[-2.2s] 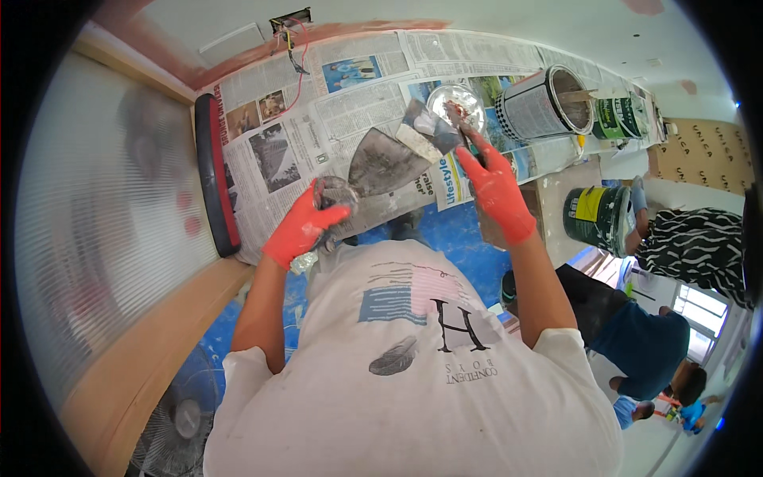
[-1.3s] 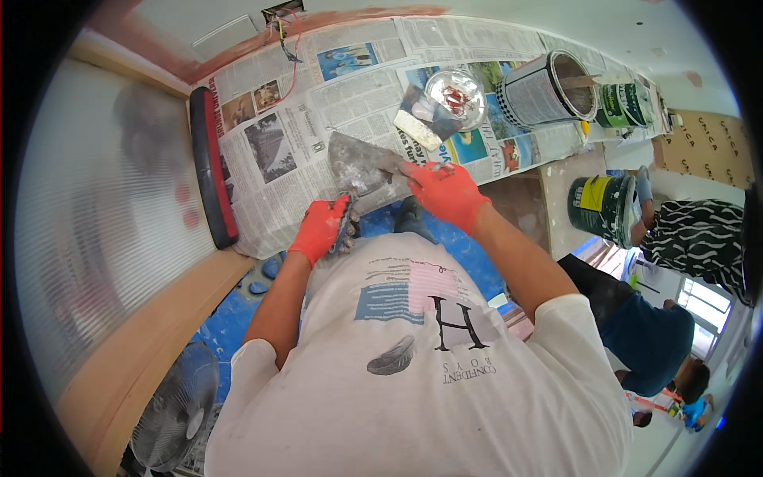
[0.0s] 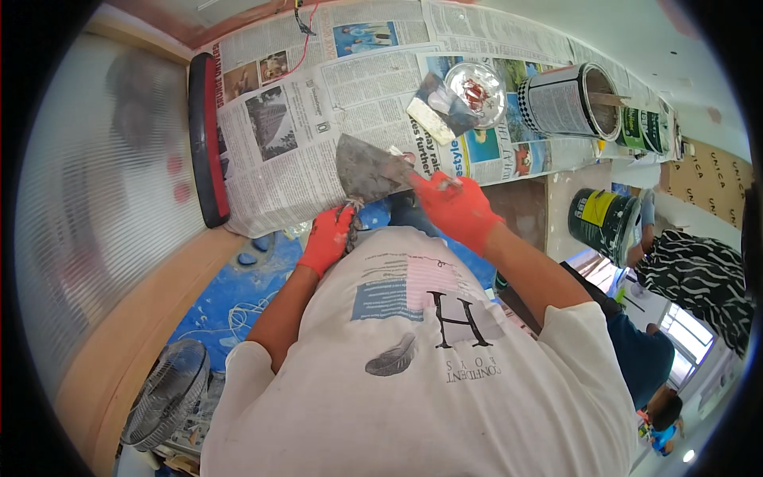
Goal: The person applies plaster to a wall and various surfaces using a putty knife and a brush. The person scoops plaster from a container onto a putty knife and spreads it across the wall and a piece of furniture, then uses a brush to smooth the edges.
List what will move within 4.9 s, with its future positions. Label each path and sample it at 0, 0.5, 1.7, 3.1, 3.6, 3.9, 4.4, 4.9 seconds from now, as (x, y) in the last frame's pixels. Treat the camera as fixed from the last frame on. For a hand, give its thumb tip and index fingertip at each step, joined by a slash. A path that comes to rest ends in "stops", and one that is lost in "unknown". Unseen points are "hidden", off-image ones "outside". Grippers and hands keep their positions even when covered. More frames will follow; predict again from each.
wide triangular scraper with blue-grey handle: (364, 182) (362, 182) (359, 180) (538, 313) (536, 314) (540, 305) (546, 315) (548, 303)
narrow putty knife with yellow handle: (414, 178) (390, 160) (371, 145) (522, 315) (520, 317) (524, 321) (521, 317) (532, 322)
left hand: (353, 215)/(344, 211) (351, 213)/(345, 212) (350, 210)/(348, 212) (520, 316)/(532, 305) (516, 316)/(528, 308) (519, 313)/(530, 301) (531, 322)/(539, 309) (533, 307)/(541, 296)
right hand: (423, 202)/(415, 188) (397, 180)/(395, 174) (381, 165)/(380, 142) (532, 313)/(524, 309) (531, 314)/(523, 314) (532, 319)/(525, 319) (534, 317)/(525, 310) (528, 325)/(537, 314)

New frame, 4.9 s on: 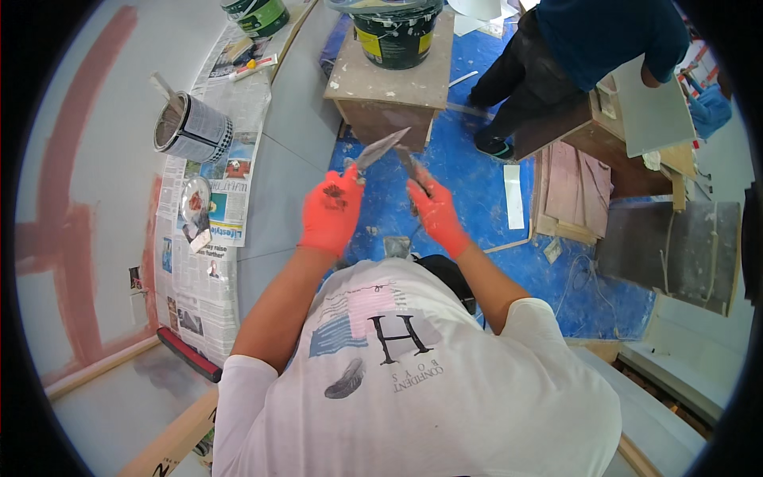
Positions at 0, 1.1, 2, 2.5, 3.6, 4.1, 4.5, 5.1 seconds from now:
wide triangular scraper with blue-grey handle: (370, 156) (332, 167) (275, 205) (249, 192) (307, 180) (298, 178) (316, 199) (264, 269)
narrow putty knife with yellow handle: (416, 175) (434, 171) (276, 195) (262, 217) (365, 171) (363, 171) (392, 132) (274, 214)
left hand: (357, 185)/(352, 168) (321, 202)/(322, 187) (259, 184)/(276, 162) (251, 179)/(272, 169) (290, 172)/(282, 177) (282, 182)/(275, 181) (303, 200)/(295, 203) (248, 265)/(258, 264)
right hand: (409, 186)/(410, 164) (430, 183)/(433, 161) (315, 221)/(283, 190) (300, 250)/(268, 218) (374, 168)/(362, 180) (366, 169)/(355, 181) (377, 144)/(393, 128) (302, 219)/(296, 201)

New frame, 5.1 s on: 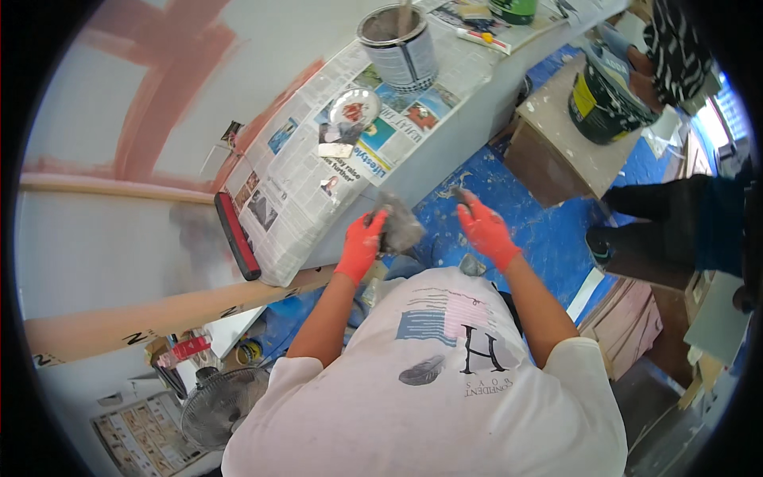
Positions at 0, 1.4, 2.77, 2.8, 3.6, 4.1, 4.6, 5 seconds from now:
wide triangular scraper with blue-grey handle: (393, 227) (299, 202) (296, 212) (299, 207) (392, 198) (395, 185) (411, 169) (408, 155)
narrow putty knife with yellow handle: (464, 200) hidden hidden hidden (303, 198) stops
rectangular steel putty blade with white grip: (337, 140) (342, 138) (375, 131) (377, 129) (440, 126) (451, 131) stops
left hand: (386, 215)/(386, 215) (304, 227)/(309, 209) (290, 227)/(303, 228) (290, 224)/(305, 227) (355, 214)/(386, 215) (358, 207)/(388, 203) (373, 195)/(401, 188) (373, 175)/(378, 169)
right hand: (460, 211)/(461, 190) (357, 145)/(387, 133) (406, 92)/(392, 83) (409, 99)/(396, 88) (436, 187)/(477, 139) (466, 186)/(485, 159) (491, 175)/(484, 125) (487, 165)/(481, 115)

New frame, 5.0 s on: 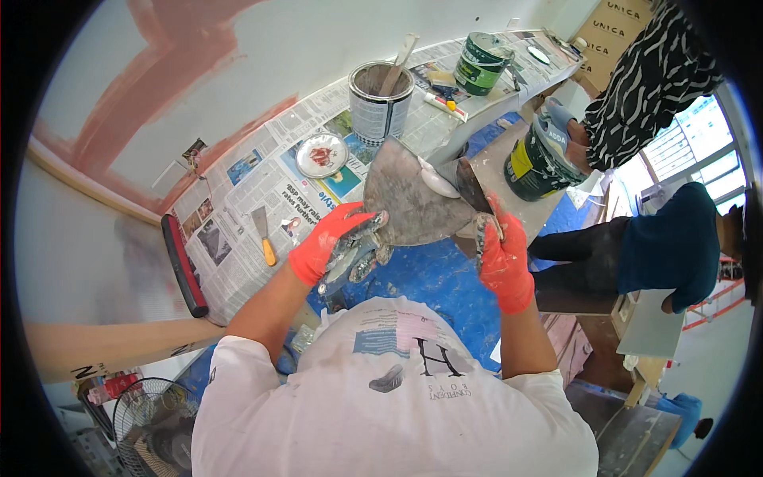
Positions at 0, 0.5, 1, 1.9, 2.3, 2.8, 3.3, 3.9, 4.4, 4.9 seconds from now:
wide triangular scraper with blue-grey handle: (401, 207) (352, 189) (272, 176) (238, 206) (246, 202) (267, 198) (262, 208) (265, 210) (260, 216) (261, 223)
rectangular steel putty blade with white grip: (470, 194) (441, 194) (389, 191) (332, 159) (335, 158) (274, 169) (266, 185) (269, 195) (274, 181) (292, 191)
left hand: (369, 221)/(369, 216) (319, 201)/(332, 201) (261, 195)/(269, 191) (231, 218)/(241, 221) (244, 225)/(247, 213) (265, 226)/(269, 208) (262, 239)/(264, 218) (265, 244)/(267, 223) (243, 233)/(258, 226) (237, 233)/(253, 228)
right hand: (482, 222)/(481, 185) (480, 193)/(468, 180) (403, 192)/(400, 186) (343, 168)/(335, 157) (345, 162)/(341, 155) (287, 187)/(273, 162) (281, 207)/(266, 185) (279, 223)/(265, 198) (292, 193)/(271, 173) (320, 191)/(287, 183)

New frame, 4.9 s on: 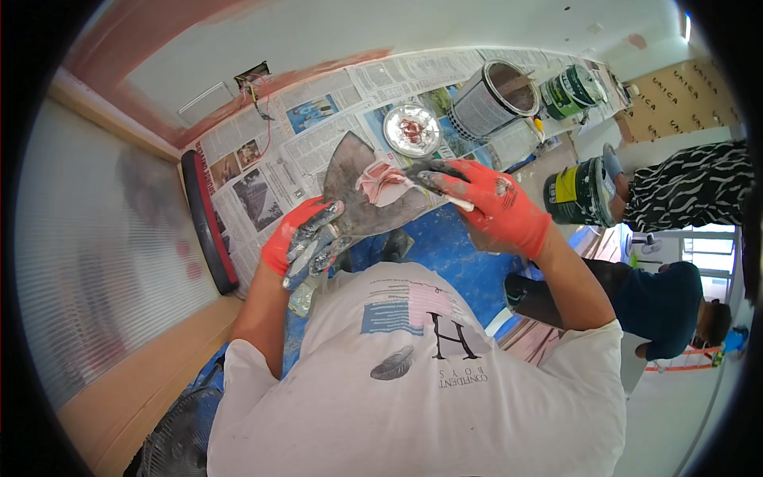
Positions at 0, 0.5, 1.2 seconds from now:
wide triangular scraper with blue-grey handle: (356, 203) (368, 169) (361, 202)
rectangular steel putty blade with white grip: (432, 188) (442, 172) (467, 143)
left hand: (323, 209)/(340, 203) (348, 225)/(356, 184) (331, 229)/(344, 203)
right hand: (464, 200)/(434, 179) (456, 191)/(455, 165) (465, 174)/(464, 140)

